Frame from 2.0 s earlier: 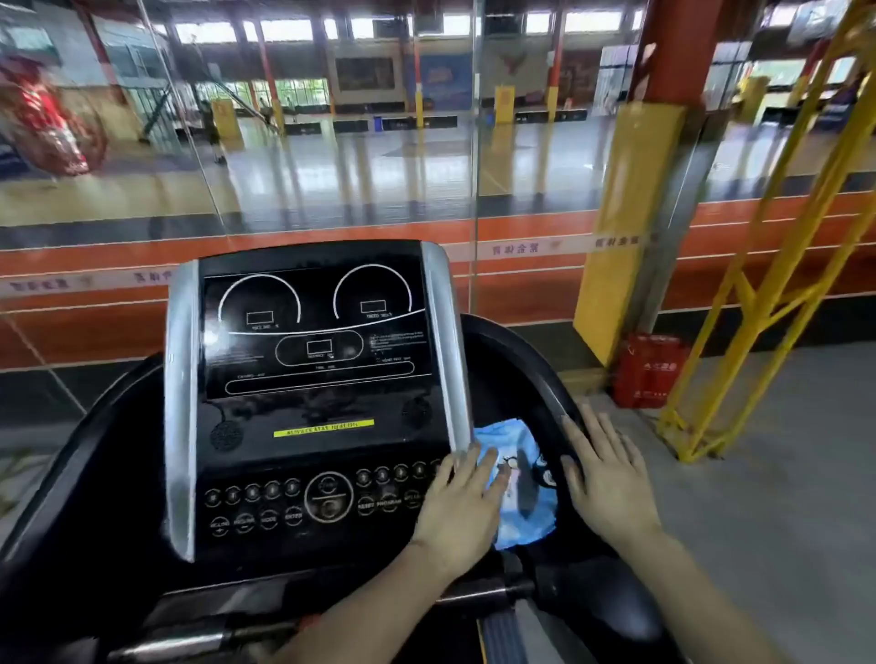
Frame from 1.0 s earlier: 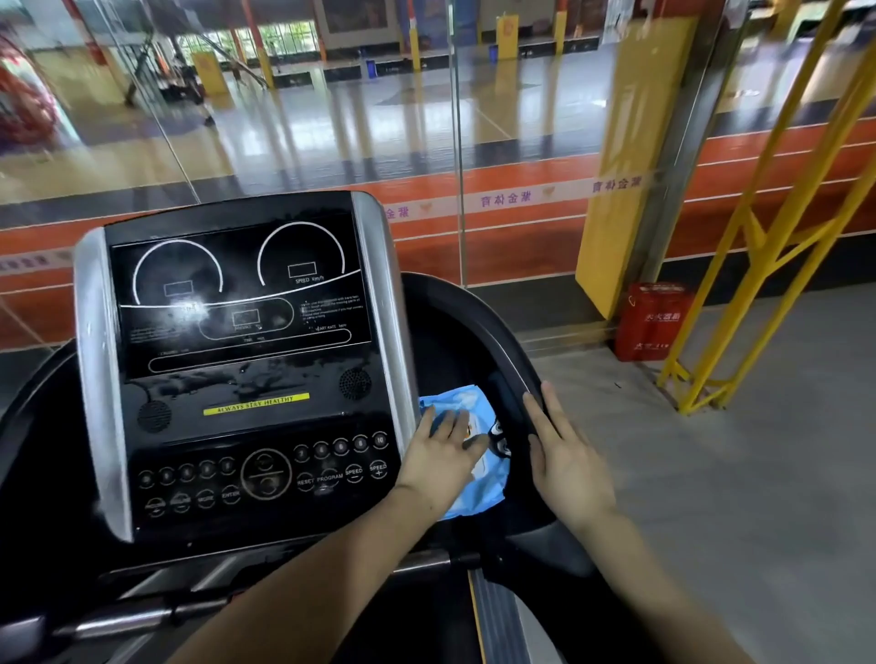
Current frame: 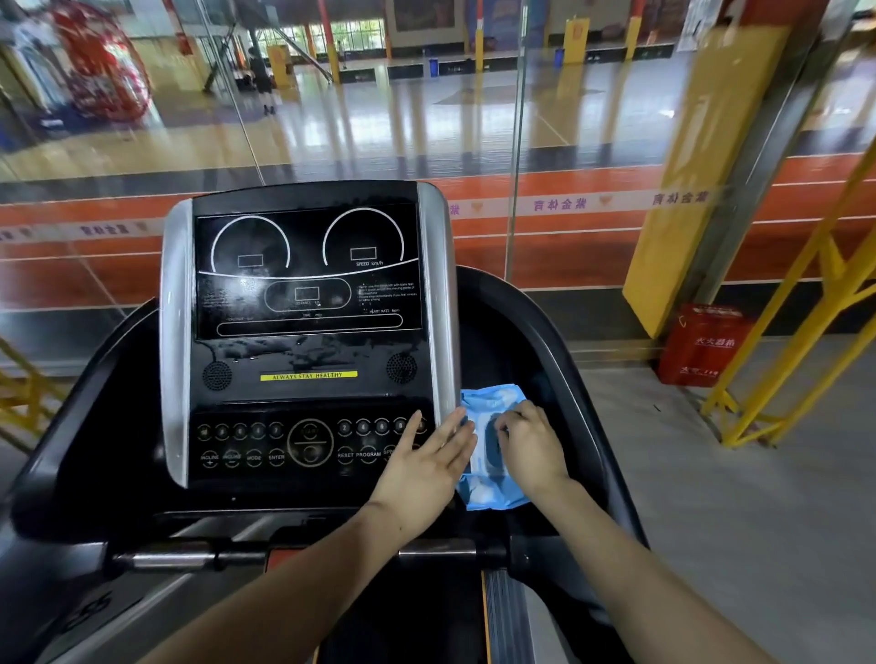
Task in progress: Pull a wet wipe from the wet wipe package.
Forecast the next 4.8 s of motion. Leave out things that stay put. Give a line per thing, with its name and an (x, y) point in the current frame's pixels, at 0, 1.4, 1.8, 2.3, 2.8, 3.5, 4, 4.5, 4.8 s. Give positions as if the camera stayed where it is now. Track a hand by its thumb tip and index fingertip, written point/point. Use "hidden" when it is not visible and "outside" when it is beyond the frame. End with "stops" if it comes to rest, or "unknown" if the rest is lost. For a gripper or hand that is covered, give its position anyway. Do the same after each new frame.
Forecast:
white wet wipe: hidden hidden hidden hidden (503, 439) (535, 481) (556, 499) (549, 475) (552, 445)
left hand: (446, 474)/(466, 428) (449, 479)/(462, 430) (452, 477)/(466, 429) (453, 478)/(467, 428) (451, 476)/(467, 425) (456, 477)/(474, 427) (454, 476)/(473, 426) (464, 473)/(486, 424) (474, 476)/(502, 433)
right hand: (510, 435)/(501, 438) (506, 440)/(508, 435) (503, 445)/(508, 447) (505, 438)/(509, 451) (514, 437)/(520, 449) (535, 431)/(522, 428) (528, 462)/(498, 428) (541, 435)/(524, 402) (550, 424)/(550, 401)

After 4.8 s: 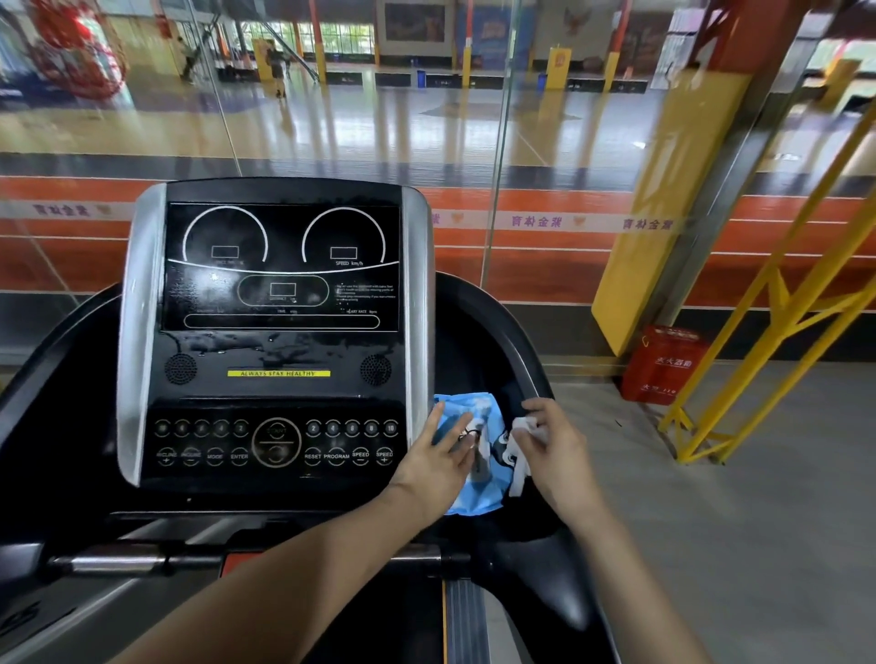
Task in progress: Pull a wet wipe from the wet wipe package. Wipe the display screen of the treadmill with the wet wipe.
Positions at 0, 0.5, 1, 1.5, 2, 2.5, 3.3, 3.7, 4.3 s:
blue wet wipe package: (469, 455) (468, 428) stops
white wet wipe: (520, 452) (505, 430) (429, 393) (369, 350) (322, 312) (256, 286) (224, 274) (219, 269) (186, 188)
left hand: (442, 481)/(473, 439) (458, 424)/(464, 389) (389, 351)/(395, 360) (332, 302)/(338, 315) (290, 282)/(288, 250) (252, 276)/(255, 260) (222, 261)/(224, 260) (177, 230)/(207, 232) (144, 250)/(152, 230)
right hand: (519, 431)/(521, 409) (507, 396)/(515, 374) (436, 363)/(445, 337) (393, 322)/(392, 325) (344, 285)/(334, 266) (265, 244)/(241, 221) (236, 256)/(232, 263) (210, 289)/(216, 262) (180, 188)/(188, 194)

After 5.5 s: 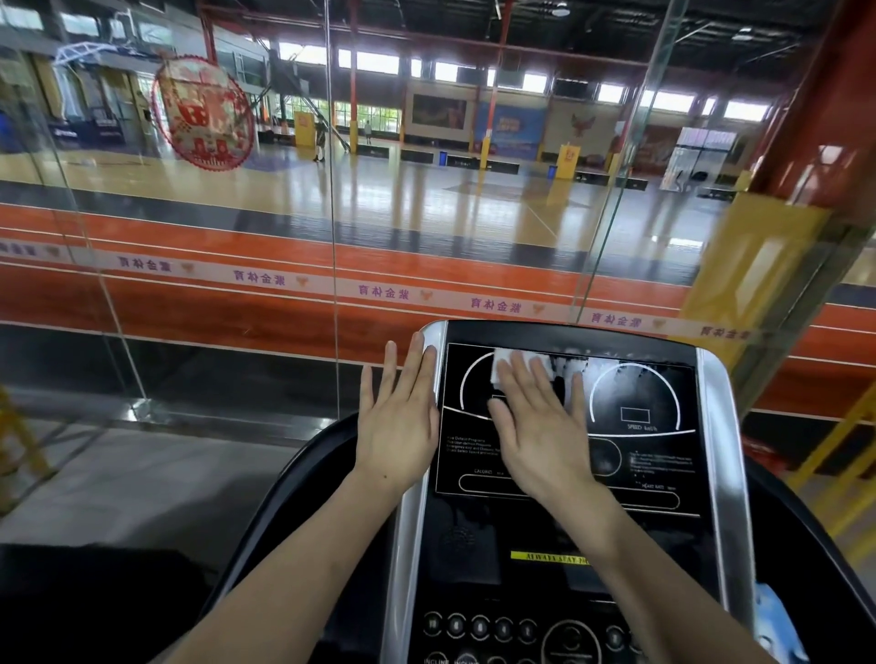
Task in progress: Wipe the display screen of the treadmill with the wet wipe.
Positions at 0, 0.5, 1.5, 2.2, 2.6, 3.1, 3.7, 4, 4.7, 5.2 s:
white wet wipe: (521, 370) (562, 372) (662, 383) (678, 394) (682, 406) (676, 416) (583, 409) (676, 413) (583, 414) (542, 411)
left hand: (428, 397)/(426, 348) (429, 398)/(425, 348) (481, 378)/(478, 336) (489, 386)/(483, 342) (489, 384)/(481, 338) (486, 385)/(477, 339) (480, 383)/(477, 338) (480, 382)/(477, 338) (473, 385)/(475, 340) (449, 392)/(451, 345)
right hand: (496, 399)/(503, 360) (543, 396)/(552, 359) (641, 403)/(650, 364) (646, 413)/(669, 376) (652, 429)/(675, 389) (646, 438)/(663, 399) (553, 442)/(565, 396) (640, 433)/(660, 392) (557, 447)/(569, 400) (520, 448)/(530, 401)

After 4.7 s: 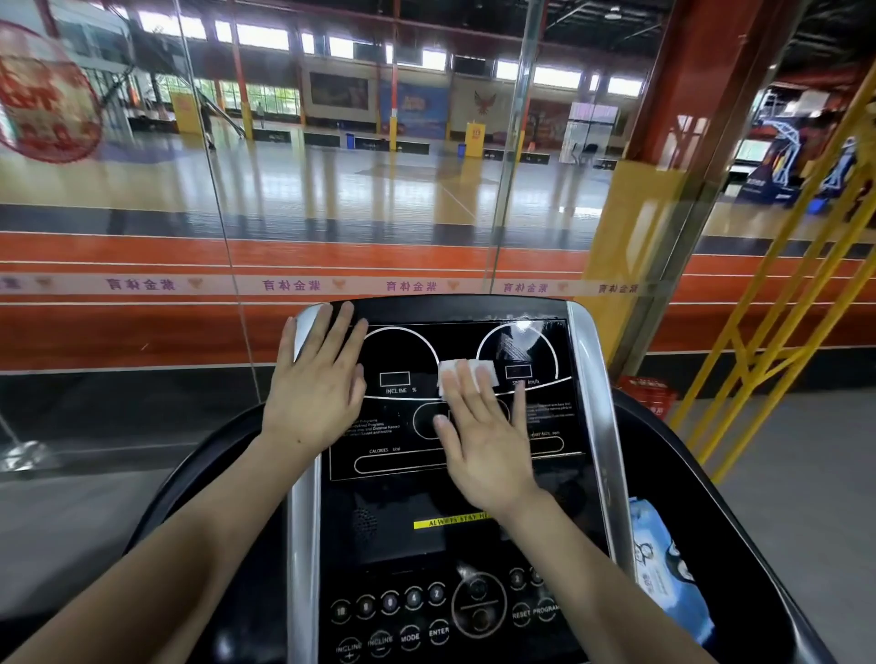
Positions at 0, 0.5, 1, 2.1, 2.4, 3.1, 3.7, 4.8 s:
white wet wipe: (467, 378) (428, 382) (426, 382) (360, 393) (356, 348) (360, 425) (469, 401) (519, 399)
left hand: (357, 366)/(355, 320) (331, 377)/(330, 329) (310, 398)/(305, 343) (309, 398)/(305, 347) (308, 399)/(306, 349) (308, 401)/(304, 349) (332, 398)/(324, 347) (376, 401)/(374, 355)
right hand: (445, 414)/(454, 367) (409, 421)/(417, 374) (414, 421)/(416, 377) (358, 443)/(344, 397) (351, 390)/(341, 347) (358, 477)/(345, 424) (451, 441)/(454, 396) (489, 429)/(506, 385)

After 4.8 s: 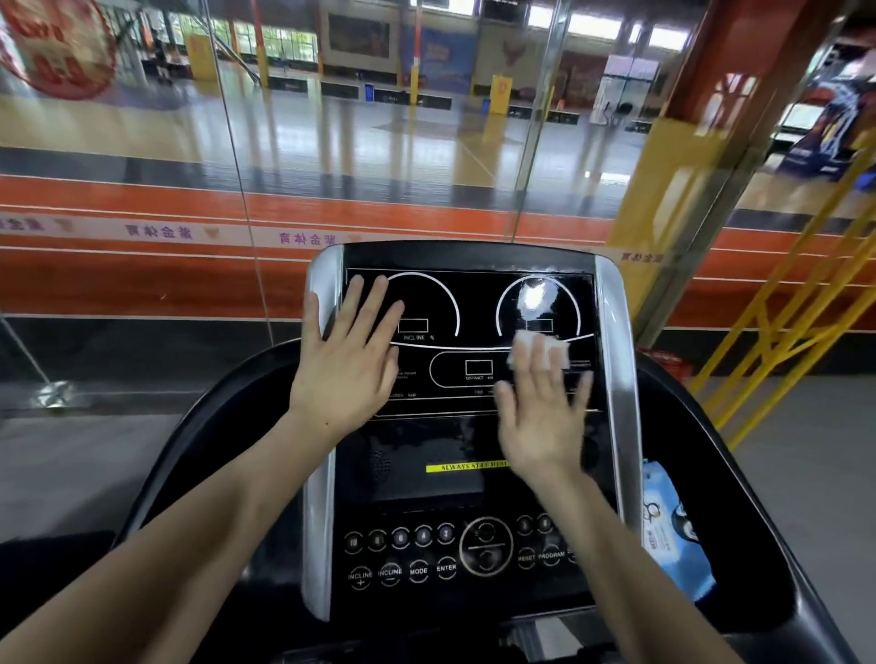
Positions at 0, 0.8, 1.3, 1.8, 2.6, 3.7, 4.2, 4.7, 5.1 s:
white wet wipe: (538, 352) (566, 302) (559, 316) (576, 325) (542, 384) (440, 402) (391, 400) (371, 391) (371, 283)
left hand: (392, 345)/(391, 299) (399, 351)/(396, 304) (396, 349)/(392, 304) (396, 349)/(391, 305) (395, 350)/(390, 305) (370, 362)/(373, 318) (317, 398)/(316, 339) (316, 393)/(316, 339) (318, 378)/(315, 320)
right hand: (505, 380)/(525, 337) (540, 325)/(560, 287) (533, 342)/(548, 302) (549, 352)/(570, 312) (510, 413)/(524, 369) (413, 448)/(420, 398) (376, 451)/(374, 401) (375, 446)/(357, 399) (371, 323)/(354, 281)

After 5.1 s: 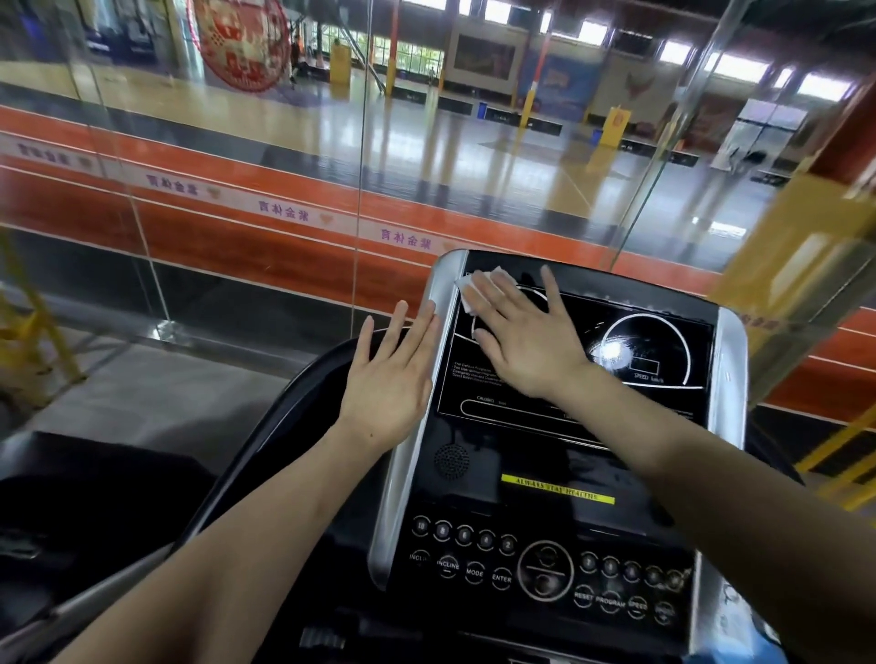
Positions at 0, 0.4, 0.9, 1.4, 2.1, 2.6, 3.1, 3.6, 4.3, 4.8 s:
white wet wipe: (487, 290) (479, 376) (497, 397) (525, 350) (567, 312) (548, 415) (593, 352) (608, 372) (617, 410) (655, 400)
left hand: (423, 367)/(431, 314) (424, 368)/(430, 316) (426, 368)/(431, 313) (464, 357)/(459, 309) (463, 361)/(466, 312) (463, 362)/(469, 313) (469, 361)/(471, 316) (514, 376)/(521, 332) (573, 370)/(572, 329) (582, 364)/(583, 323)
right hand: (480, 327)/(471, 285) (473, 426)/(463, 378) (498, 446)/(485, 398) (514, 394)/(509, 347) (549, 352)/(551, 308) (539, 462)/(536, 412) (569, 392)/(576, 349) (589, 410)/(592, 365) (596, 453)/(599, 406) (626, 443)/(639, 396)

